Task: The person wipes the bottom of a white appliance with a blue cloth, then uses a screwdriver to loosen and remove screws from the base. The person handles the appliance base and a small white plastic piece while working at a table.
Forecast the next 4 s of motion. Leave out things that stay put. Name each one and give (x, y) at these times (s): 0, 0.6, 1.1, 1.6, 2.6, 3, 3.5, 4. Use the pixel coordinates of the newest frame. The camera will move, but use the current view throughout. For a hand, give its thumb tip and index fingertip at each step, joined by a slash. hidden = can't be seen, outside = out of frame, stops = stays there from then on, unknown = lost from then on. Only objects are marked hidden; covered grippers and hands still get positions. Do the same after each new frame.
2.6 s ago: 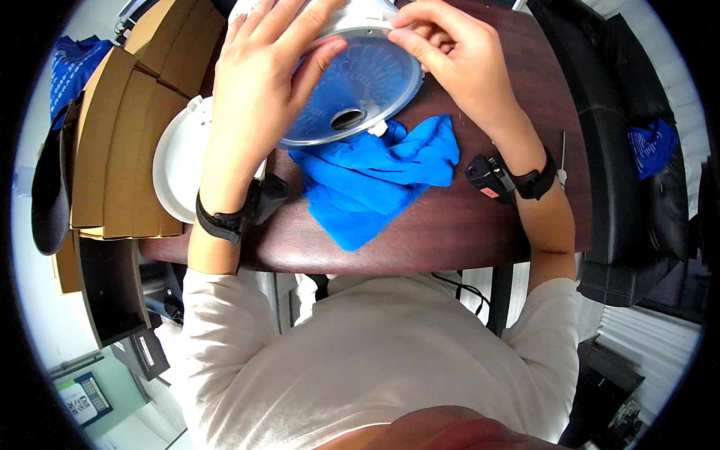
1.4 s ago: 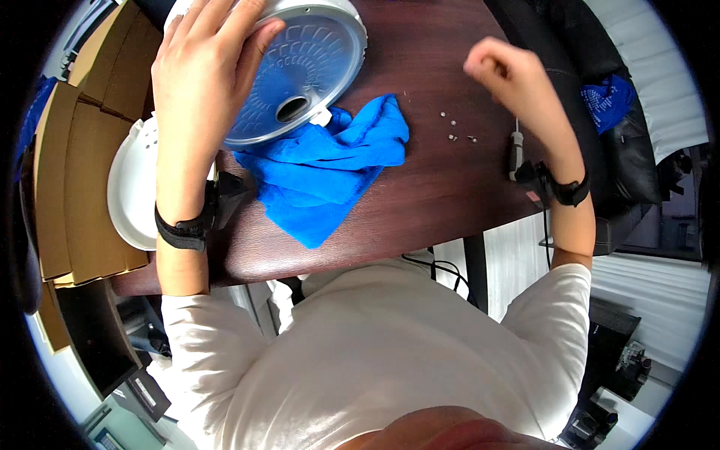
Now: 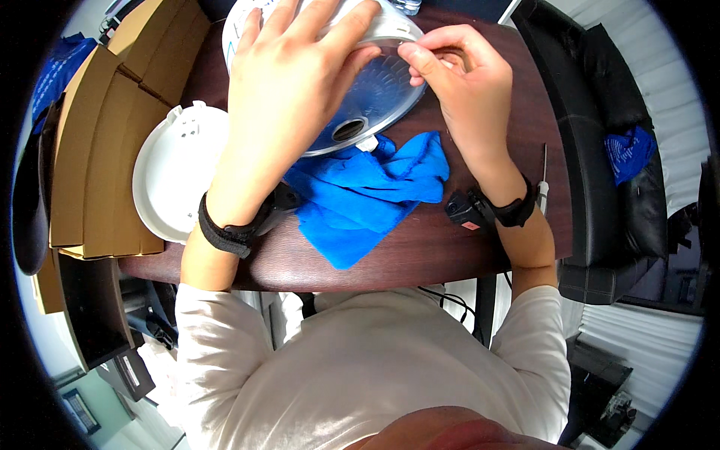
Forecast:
right hand: (405, 50)/(409, 41) (414, 44)/(417, 39) (390, 50)/(400, 45) (384, 44)/(405, 47) (417, 28)/(390, 97) (413, 32)/(386, 89) (399, 47)/(410, 60) (406, 39)/(399, 115)

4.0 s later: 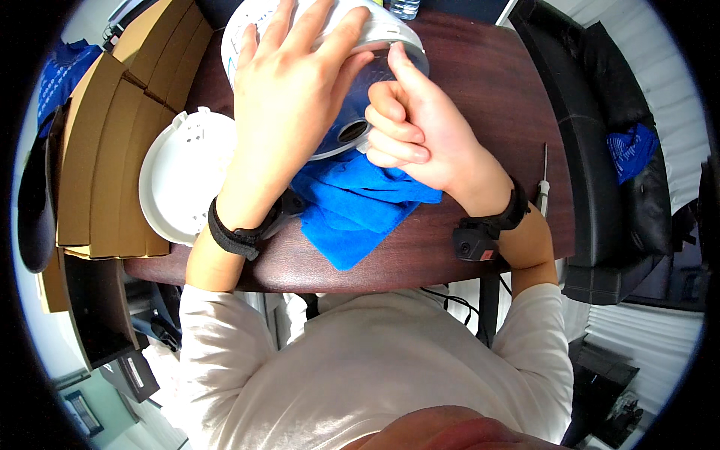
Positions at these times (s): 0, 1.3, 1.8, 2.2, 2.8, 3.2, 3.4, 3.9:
right hand: (401, 43)/(395, 117) (403, 44)/(402, 83) (392, 46)/(384, 113) (409, 41)/(404, 109) (393, 41)/(409, 123) (394, 53)/(412, 69) (390, 48)/(414, 64) (407, 45)/(397, 96)

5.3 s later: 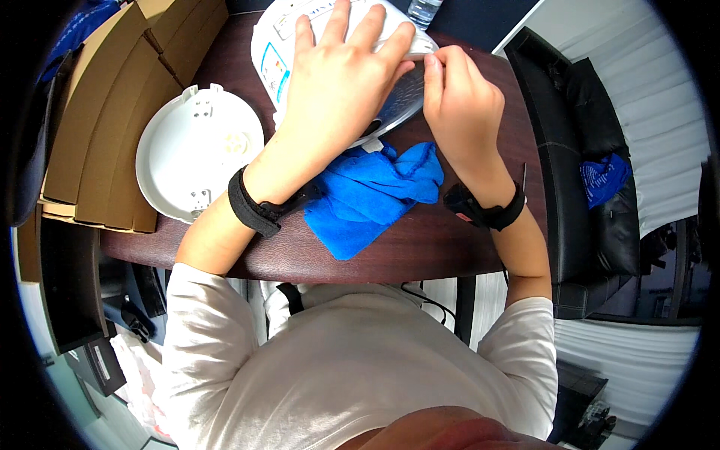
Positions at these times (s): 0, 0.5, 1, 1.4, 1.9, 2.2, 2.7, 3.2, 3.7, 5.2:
white rice cooker with metal inner lid: (343, 61) (354, 71) (362, 75) (361, 73) (352, 70) stops
small silver screw: hidden (475, 176) (472, 175) (449, 152) (376, 91) (358, 84) (354, 84) (354, 85) (354, 86) hidden
left hand: (406, 61)/(417, 26) (402, 61)/(412, 24) (389, 63)/(404, 18) (384, 81)/(396, 8) (356, 84)/(384, 9) (356, 83)/(385, 11) (360, 80)/(385, 10) (359, 78)/(384, 10) (354, 83)/(383, 8) (359, 77)/(380, 11)
right hand: (423, 59)/(434, 63) (484, 136)/(493, 146) (477, 175)/(481, 174) (476, 164)/(480, 164) (378, 99)/(384, 90) (359, 94)/(366, 83) (359, 87)/(371, 78) (359, 83)/(355, 103) (361, 89)/(382, 93) (368, 77)/(364, 135)

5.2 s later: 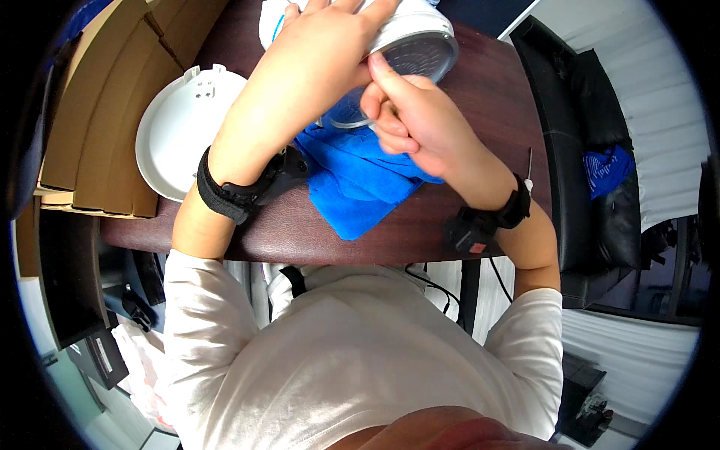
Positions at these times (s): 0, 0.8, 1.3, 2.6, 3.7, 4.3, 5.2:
white rice cooker with metal inner lid: (358, 45) (359, 46) (364, 43) (370, 45) (376, 41) stops
gray-handled screwdriver: (529, 184) (529, 184) (529, 184) (529, 184) (529, 184) (543, 187) (515, 107)
left hand: (369, 53)/outside (371, 55)/outside (366, 55)/outside (406, 47)/outside (405, 48)/outside (404, 46)/outside (399, 46)/(379, 1)
right hand: (379, 53)/(375, 111) (375, 61)/(391, 47) (435, 37)/(464, 7) (411, 43)/(437, 12) (530, 161)/(547, 163) (534, 189)/(540, 187) (496, 129)/(494, 113)

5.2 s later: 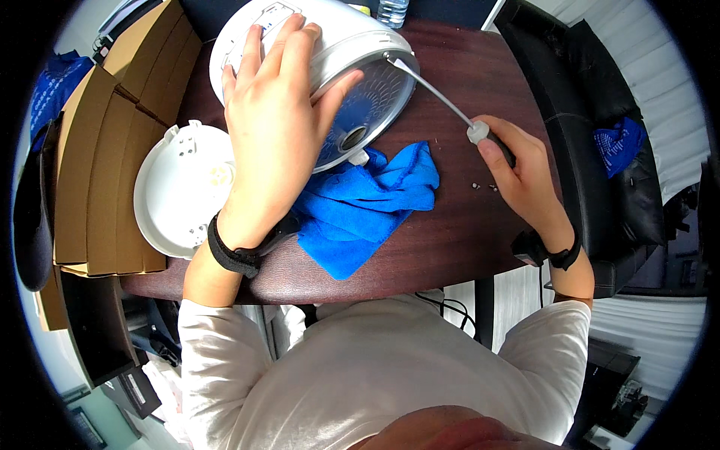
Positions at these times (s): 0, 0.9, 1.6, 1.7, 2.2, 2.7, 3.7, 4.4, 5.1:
white rice cooker with metal inner lid: (316, 77) (316, 78) (309, 86) (305, 91) (295, 100) (301, 89) (278, 94) stops
gray-handled screwdriver: (477, 130) (466, 139) (462, 143) (455, 147) (441, 161) (463, 146) (392, 195) (423, 157) (428, 149)
small silver screw: (387, 55) (386, 56) (382, 54) (383, 51) (377, 51) (379, 52) (327, 67) stops
left hand: (348, 76)/(311, 33) (356, 77)/(322, 29) (350, 79)/(316, 31) (342, 74)/(308, 23) (336, 79)/(298, 40) (344, 78)/(307, 35) (303, 99)/(280, 48) unknown
right hand: (478, 143)/(475, 123) (477, 148)/(455, 143) (477, 144)/(454, 142) (473, 146)/(447, 146) (463, 148)/(440, 148) (474, 134)/(477, 136) (407, 162)/(387, 187) (429, 151)/(437, 132) (434, 145)/(445, 119)

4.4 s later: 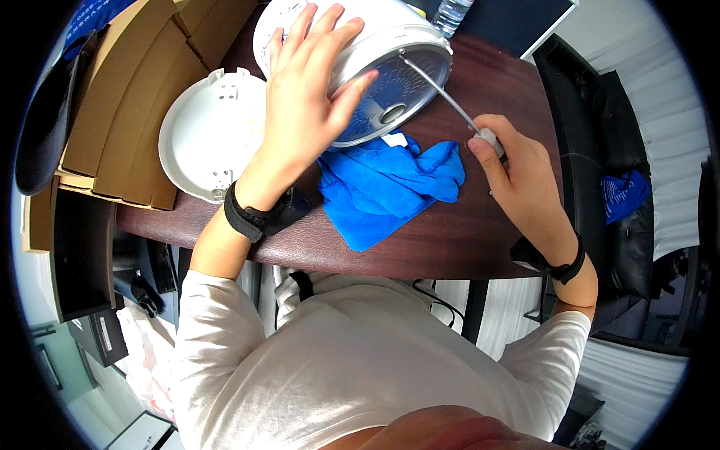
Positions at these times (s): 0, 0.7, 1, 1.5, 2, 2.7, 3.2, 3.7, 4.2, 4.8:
gray-handled screwdriver: (484, 137) (496, 131) (495, 132) (468, 144) (483, 140) (497, 129) (458, 161) (486, 134) (484, 131) (479, 97)
right hand: (471, 145)/(479, 131) (477, 140)/(490, 121) (478, 139)/(488, 119) (459, 148)/(455, 149) (470, 143)/(473, 139) (480, 130)/(493, 121) (467, 141)/(431, 165) (477, 133)/(484, 144) (473, 115)/(472, 133) (451, 93)/(468, 108)

